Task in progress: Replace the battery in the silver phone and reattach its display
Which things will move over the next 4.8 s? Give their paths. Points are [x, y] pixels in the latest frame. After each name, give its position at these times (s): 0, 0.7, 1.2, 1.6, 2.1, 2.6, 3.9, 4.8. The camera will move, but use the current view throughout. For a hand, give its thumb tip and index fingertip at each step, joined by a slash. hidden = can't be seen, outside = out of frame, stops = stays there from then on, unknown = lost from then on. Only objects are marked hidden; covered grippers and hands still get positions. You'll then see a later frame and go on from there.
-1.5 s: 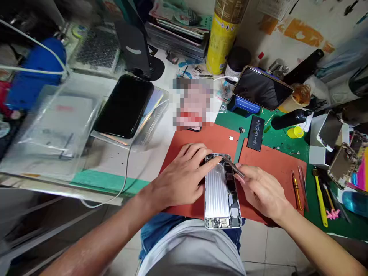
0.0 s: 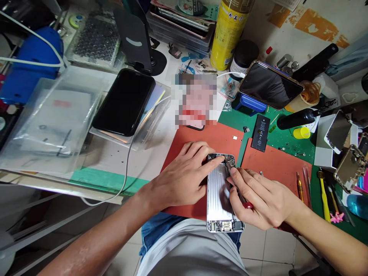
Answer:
silver screwdriver with red cap: [237, 186] [234, 183] [233, 182] [231, 178] [231, 179] [232, 178] [232, 180] [231, 181]
left hand: [208, 176]/[225, 160] [205, 175]/[225, 160] [204, 174]/[222, 162] [203, 173]/[219, 161] [203, 172]/[217, 161] [204, 172]/[217, 161] [205, 175]/[220, 160] [206, 175]/[222, 159]
right hand: [235, 193]/[232, 194] [230, 195]/[230, 192] [231, 200]/[229, 196] [230, 196]/[227, 190] [230, 190]/[230, 190] [230, 189]/[232, 191] [228, 187]/[232, 193] [224, 191]/[230, 194]

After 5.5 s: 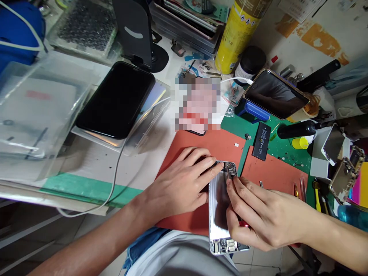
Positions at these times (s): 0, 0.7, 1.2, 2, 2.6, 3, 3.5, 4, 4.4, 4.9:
opened silver phone body: [224, 208] [224, 209] [223, 209] [225, 208] [225, 208] [222, 202] stops
silver screwdriver with red cap: [233, 195] [233, 194] [233, 191] [235, 192] [235, 192] [286, 191] [269, 157] [262, 154] [263, 155] [254, 174]
left hand: [207, 184]/[223, 169] [209, 184]/[223, 167] [209, 183]/[223, 167] [209, 185]/[224, 167] [209, 184]/[223, 167] [204, 197]/[223, 170] [200, 231]/[224, 187] [206, 200]/[214, 180] [206, 187]/[216, 173] [213, 179]/[218, 173]
right hand: [233, 219]/[234, 214] [232, 215]/[230, 209] [228, 216]/[228, 207] [228, 212]/[229, 207] [229, 210]/[231, 206] [270, 196]/[272, 202] [266, 161]/[274, 153] [261, 158]/[268, 151] [264, 157]/[270, 151] [259, 171]/[261, 163]

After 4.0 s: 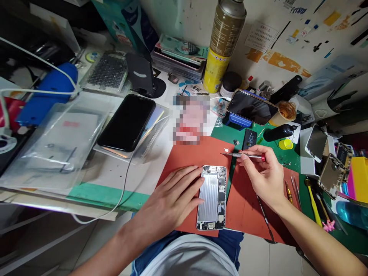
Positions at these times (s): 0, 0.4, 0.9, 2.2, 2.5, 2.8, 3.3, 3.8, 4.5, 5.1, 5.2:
silver screwdriver with red cap: [244, 156] [245, 156] [239, 173] [238, 177] [239, 177] [238, 178] [238, 179] [249, 179] [239, 170] [235, 170] [234, 171]
left hand: [200, 200]/[206, 181] [201, 188]/[208, 176] [206, 181]/[209, 175] [206, 182]/[207, 185] [206, 182]/[208, 186] [206, 182]/[208, 186] [207, 181]/[209, 187] [209, 187]/[210, 185] [208, 188]/[215, 177] stops
right hand: [243, 158]/[249, 152] [245, 158]/[251, 152] [243, 170]/[245, 163] [238, 177]/[241, 170] [239, 178]/[243, 171] [238, 179]/[242, 171] [238, 182]/[242, 172] [246, 185]/[252, 173] [238, 174]/[235, 164] [234, 172]/[232, 166] [233, 172]/[230, 167]

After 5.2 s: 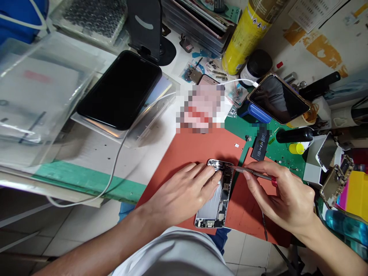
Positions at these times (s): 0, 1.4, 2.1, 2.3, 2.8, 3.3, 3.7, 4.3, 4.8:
silver screwdriver with red cap: [252, 172] [251, 174] [251, 173] [252, 175] [251, 175] [252, 175] [252, 175] [287, 197] [276, 210]
left hand: [210, 183]/[220, 174] [211, 183]/[217, 176] [210, 182]/[216, 177] [209, 182]/[213, 180] [208, 182]/[215, 177] [208, 182]/[215, 177] [208, 182]/[214, 179] [202, 180]/[212, 172] [207, 223]/[215, 200]
right hand: [248, 173]/[250, 169] [248, 178]/[238, 176] [243, 172]/[242, 177] [242, 171]/[243, 178] [242, 170]/[243, 176] [241, 170]/[243, 176] [241, 169]/[243, 176] [287, 203]/[298, 195] [273, 214]/[280, 208]

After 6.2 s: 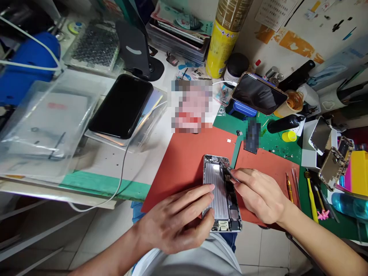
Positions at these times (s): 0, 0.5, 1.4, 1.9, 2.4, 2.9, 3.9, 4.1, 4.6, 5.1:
silver screwdriver with red cap: [237, 180] [232, 179] [229, 179] [228, 179] [225, 181] [222, 179] [221, 178] [221, 178] [222, 179] [323, 202]
left hand: [203, 215]/[209, 217] [201, 215]/[212, 216] [202, 216]/[211, 216] [201, 215]/[211, 216] [203, 217]/[211, 216] [204, 218]/[211, 216] [205, 219]/[212, 215] [205, 220]/[211, 216] [205, 218]/[211, 215] [195, 217]/[214, 214]
right hand: [242, 191]/[230, 191] [241, 193]/[228, 192] [240, 195]/[227, 192] [240, 194]/[228, 191] [230, 199]/[222, 191] [224, 199]/[221, 193] [222, 198]/[222, 192] [221, 197]/[222, 191] [221, 193]/[222, 190] [303, 206]/[313, 212]

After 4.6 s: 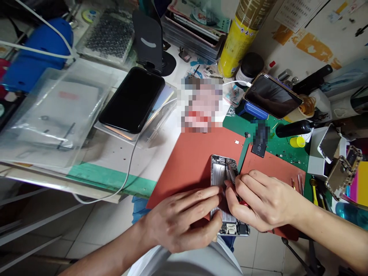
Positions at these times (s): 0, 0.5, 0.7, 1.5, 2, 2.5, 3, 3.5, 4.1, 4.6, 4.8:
opened silver phone body: [226, 195] [225, 193] [223, 194] [219, 213] [227, 239] [229, 236] [232, 236] [233, 237] [231, 244] [233, 242] [233, 241]
silver screwdriver with red cap: [235, 182] [335, 212] [305, 207] [299, 213] stops
left hand: [212, 219]/[218, 217] [201, 217]/[221, 216] [201, 225]/[220, 218] [206, 208]/[200, 173] [219, 231]/[222, 209] [222, 234]/[230, 213] [225, 235]/[235, 216] [226, 237]/[236, 217] [224, 231]/[229, 204] [224, 234]/[234, 208] [223, 232]/[233, 208]
right hand: [230, 195]/[230, 192] [313, 215]/[324, 222] [294, 210]/[297, 207] [236, 231]/[224, 214] [235, 235]/[235, 212] [233, 231]/[236, 210] [235, 231]/[237, 210] [236, 231]/[239, 210] [236, 227]/[238, 205] stops

